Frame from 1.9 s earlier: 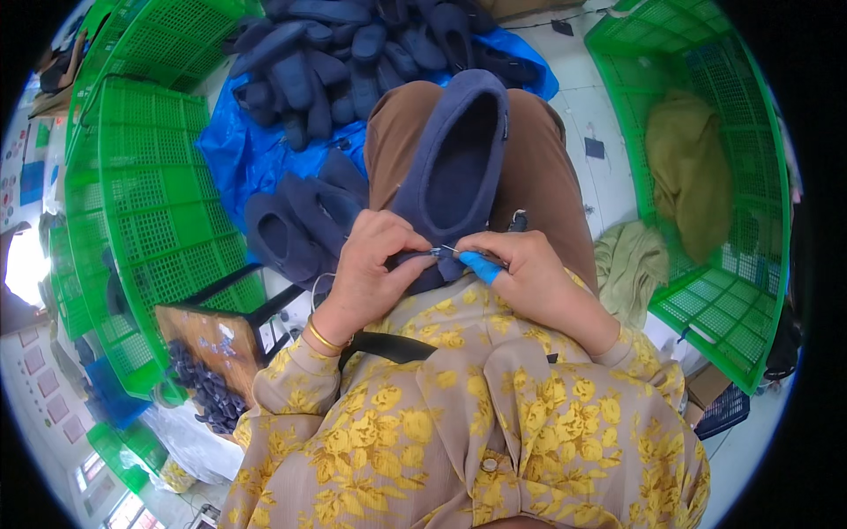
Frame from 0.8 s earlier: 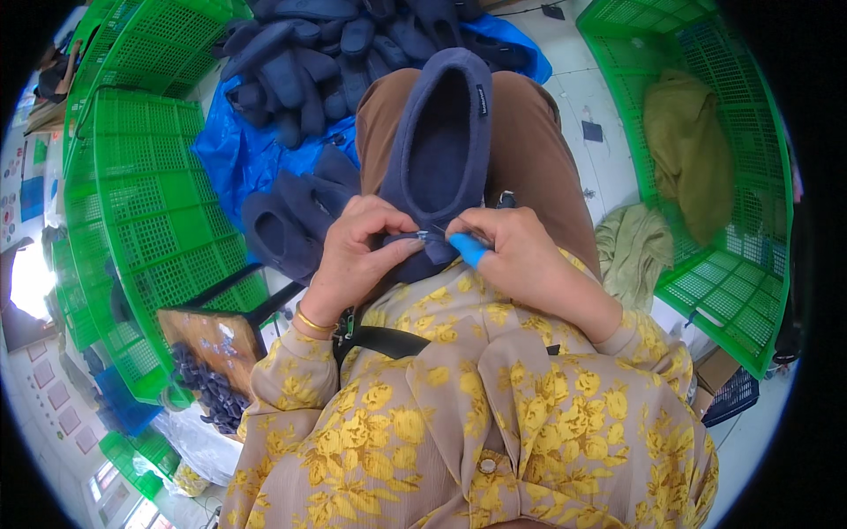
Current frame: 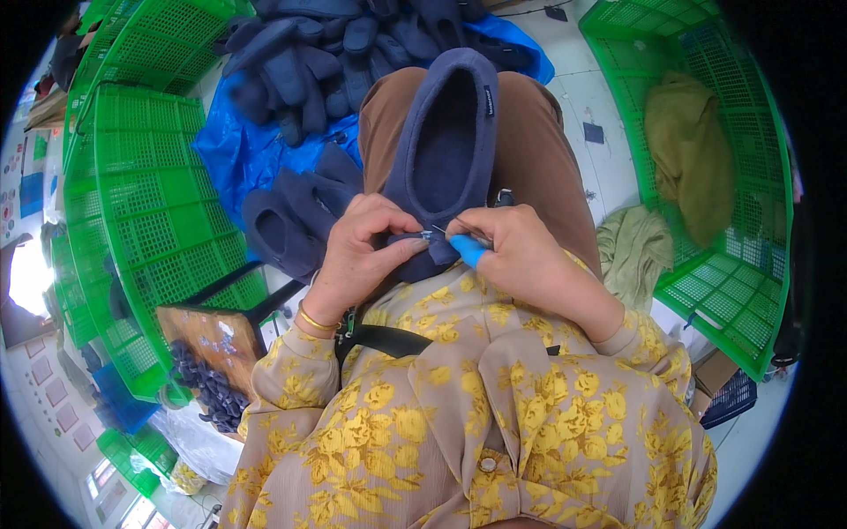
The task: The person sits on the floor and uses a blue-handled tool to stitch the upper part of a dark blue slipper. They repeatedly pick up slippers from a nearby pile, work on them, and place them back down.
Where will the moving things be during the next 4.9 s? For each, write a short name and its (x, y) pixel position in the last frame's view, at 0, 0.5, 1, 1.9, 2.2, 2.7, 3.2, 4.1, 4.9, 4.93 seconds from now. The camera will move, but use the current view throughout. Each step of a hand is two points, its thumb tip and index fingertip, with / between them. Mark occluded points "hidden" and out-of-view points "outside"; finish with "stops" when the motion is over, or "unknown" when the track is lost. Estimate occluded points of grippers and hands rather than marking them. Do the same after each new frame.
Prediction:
black thread snips: (492, 225) (482, 216) (480, 214) (549, 152) (493, 230) (485, 227) (480, 223) (466, 236) (467, 212) (467, 213)
right hand: (470, 246)/(458, 239) (471, 240)/(449, 229) (467, 238)/(443, 221) (502, 172)/(491, 165) (479, 254)/(456, 240) (475, 256)/(457, 245) (466, 253)/(462, 240) (456, 262)/(450, 240) (434, 242)/(426, 222) (435, 243)/(427, 224)

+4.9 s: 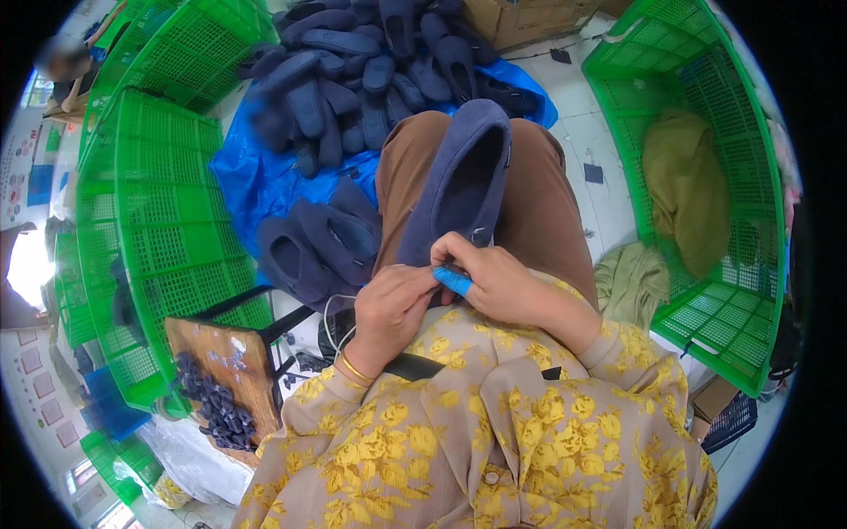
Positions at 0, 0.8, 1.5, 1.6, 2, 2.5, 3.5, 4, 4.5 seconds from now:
dark blue slipper with bow: (458, 192) (465, 192) (494, 220) (489, 225) (481, 228) (491, 235) (499, 236) (497, 239) (509, 231)
black thread snips: (476, 249) (510, 219) (585, 251) (581, 255) (616, 288) (651, 284) (619, 233) (599, 221) (626, 268)
left hand: (428, 288)/(437, 276) (429, 256)/(452, 236) (494, 204)/(481, 216) (489, 180)/(474, 202) (493, 185)/(491, 192) (507, 202)/(496, 200) (520, 184)/(509, 190) (522, 172)/(499, 191) (525, 201)/(508, 188)
right hand: (446, 275)/(440, 258) (473, 221)/(465, 220) (560, 248)/(555, 243) (556, 256)/(551, 251) (596, 285)/(594, 280) (630, 280)/(631, 274) (578, 216)/(583, 236) (564, 213)/(585, 239) (603, 257)/(597, 257)

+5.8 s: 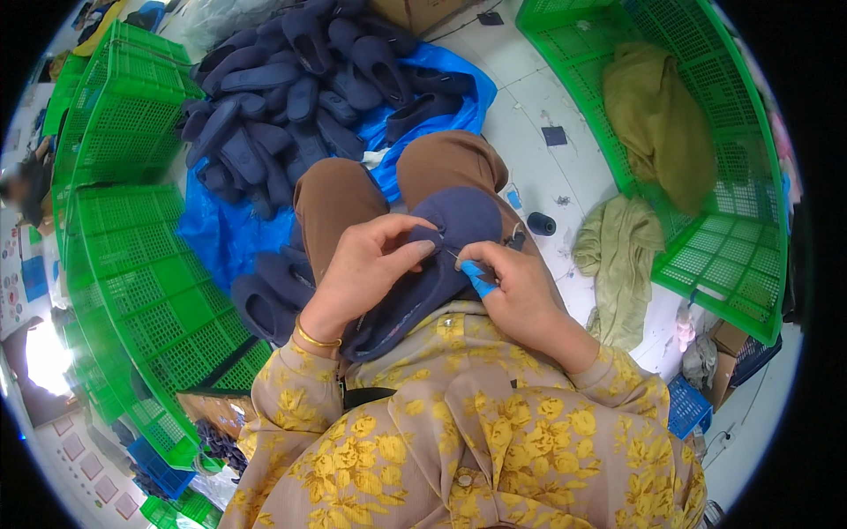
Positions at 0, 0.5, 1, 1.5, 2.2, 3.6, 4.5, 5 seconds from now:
dark blue slipper with bow: (421, 278) (422, 278) (423, 282) (421, 286) (442, 267) (428, 278) (438, 267) (434, 272)
black thread snips: (500, 258) (494, 258) (487, 259) (488, 230) (750, 219) (520, 230) (681, 221) (558, 292)
left hand: (430, 242)/(434, 232) (436, 241)/(442, 234) (435, 236)/(444, 233) (439, 239)/(446, 235) (449, 224)/(441, 221) (433, 252)/(435, 250) (448, 241)/(417, 250) (447, 272)/(446, 269)
right hand: (490, 283)/(468, 260) (478, 277)/(463, 254) (475, 277)/(469, 253) (454, 254)/(452, 227) (779, 233)/(770, 210) (491, 228)/(475, 217) (710, 235)/(710, 231) (534, 368)/(492, 357)

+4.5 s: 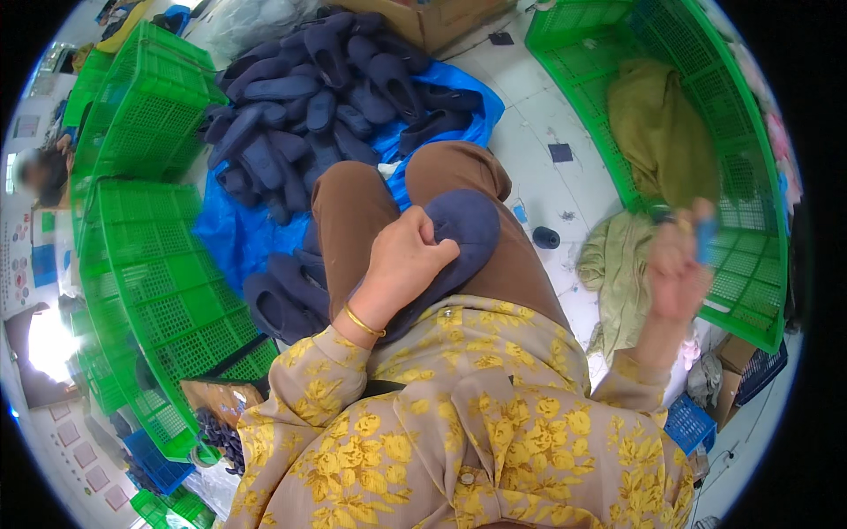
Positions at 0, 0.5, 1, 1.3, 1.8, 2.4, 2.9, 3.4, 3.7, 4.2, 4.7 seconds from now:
dark blue slipper with bow: (439, 264) (435, 268) (431, 276) (432, 276) (436, 268) (442, 261) (445, 258) (437, 276) (435, 276) (424, 269) (278, 228)
black thread snips: (668, 218) (542, 275) (494, 245) (499, 239) (584, 216) (606, 219) (706, 214) (488, 245) (486, 242) (501, 257) (531, 281)
left hand: (449, 241)/(420, 248) (447, 267)/(446, 265) (438, 259)/(443, 258) (442, 258)/(444, 257) (439, 248)/(438, 249) (449, 251)/(452, 244) (453, 246)/(452, 241) (445, 240)/(441, 239) (444, 237)/(441, 233) (431, 219)/(425, 213) (245, 255)/(250, 244)
right hand: (698, 230)/(698, 226) (521, 348)/(481, 335) (481, 269)/(460, 252) (465, 266)/(461, 252) (569, 207)/(558, 198) (596, 209)/(588, 205) (691, 214)/(683, 193) (484, 269)/(486, 258) (482, 264)/(485, 255) (488, 286)/(469, 259) (526, 279)/(515, 267)

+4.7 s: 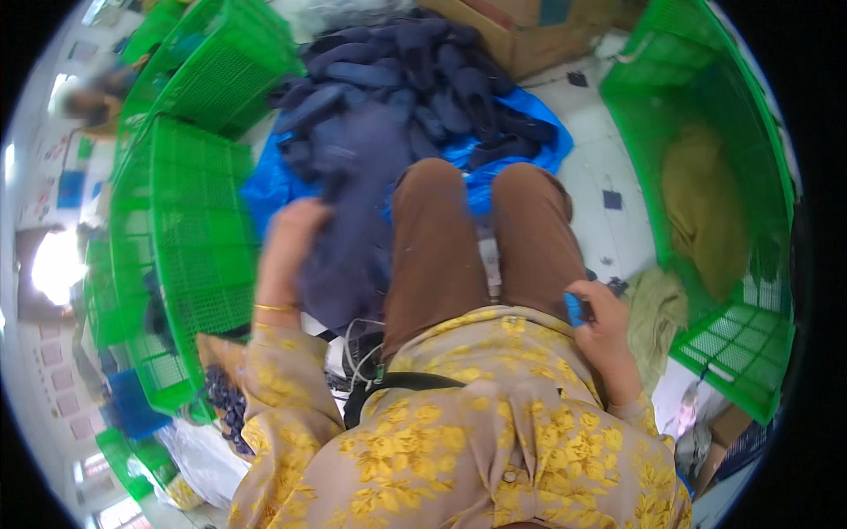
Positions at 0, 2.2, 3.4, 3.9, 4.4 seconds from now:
black thread snips: (584, 307) hidden (573, 313) (577, 336) (550, 322)
left hand: (315, 223)/(321, 214) (222, 385)/(218, 385) (478, 321)/(480, 298) (480, 333)/(484, 301) (484, 309)/(490, 280)
right hand: (578, 305)/(574, 291) (741, 236)/(743, 217) (523, 341)/(517, 318) (531, 344)/(520, 326) (509, 326)/(510, 307)

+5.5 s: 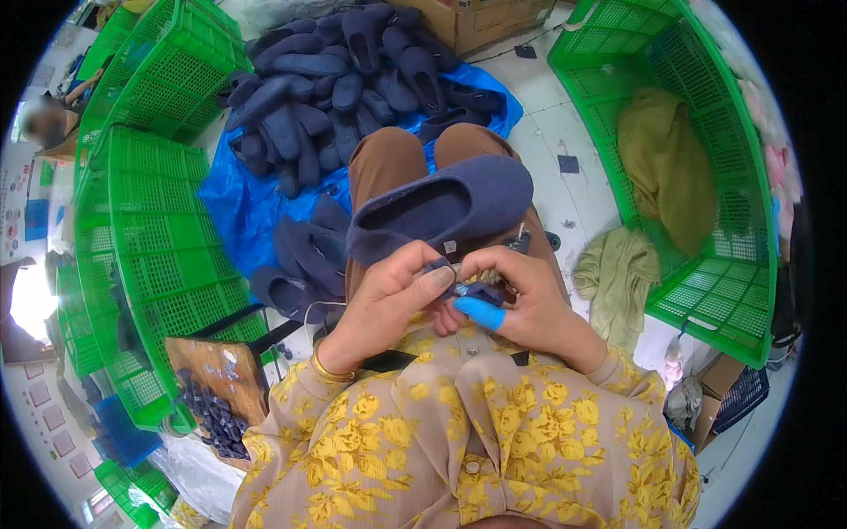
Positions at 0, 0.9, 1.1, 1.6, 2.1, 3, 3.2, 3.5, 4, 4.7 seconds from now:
black thread snips: (513, 258) (530, 256) (528, 256) (532, 256) (531, 263) (515, 264) (517, 269) (520, 272) (510, 272) (503, 271)
dark blue bow with silver centre: (461, 287) (454, 284) (448, 278) (446, 300) (443, 303) (446, 309) (447, 308) (447, 309) (454, 312) (463, 311)
left hand: (444, 271)/(450, 279) (450, 273)/(451, 283) (455, 279)/(454, 276) (431, 311)/(433, 289) (429, 313)/(428, 298) (441, 318)/(424, 303) (440, 318)/(426, 302) (440, 319)/(426, 304) (445, 323)/(440, 307) (453, 324)/(452, 306)
right hand: (460, 307)/(463, 276) (470, 295)/(476, 277) (464, 302)/(468, 272) (492, 302)/(480, 282) (514, 320)/(475, 290) (478, 309)/(464, 294) (479, 316)/(467, 299) (484, 317)/(468, 301) (475, 315)/(470, 305) (468, 318)/(464, 298)

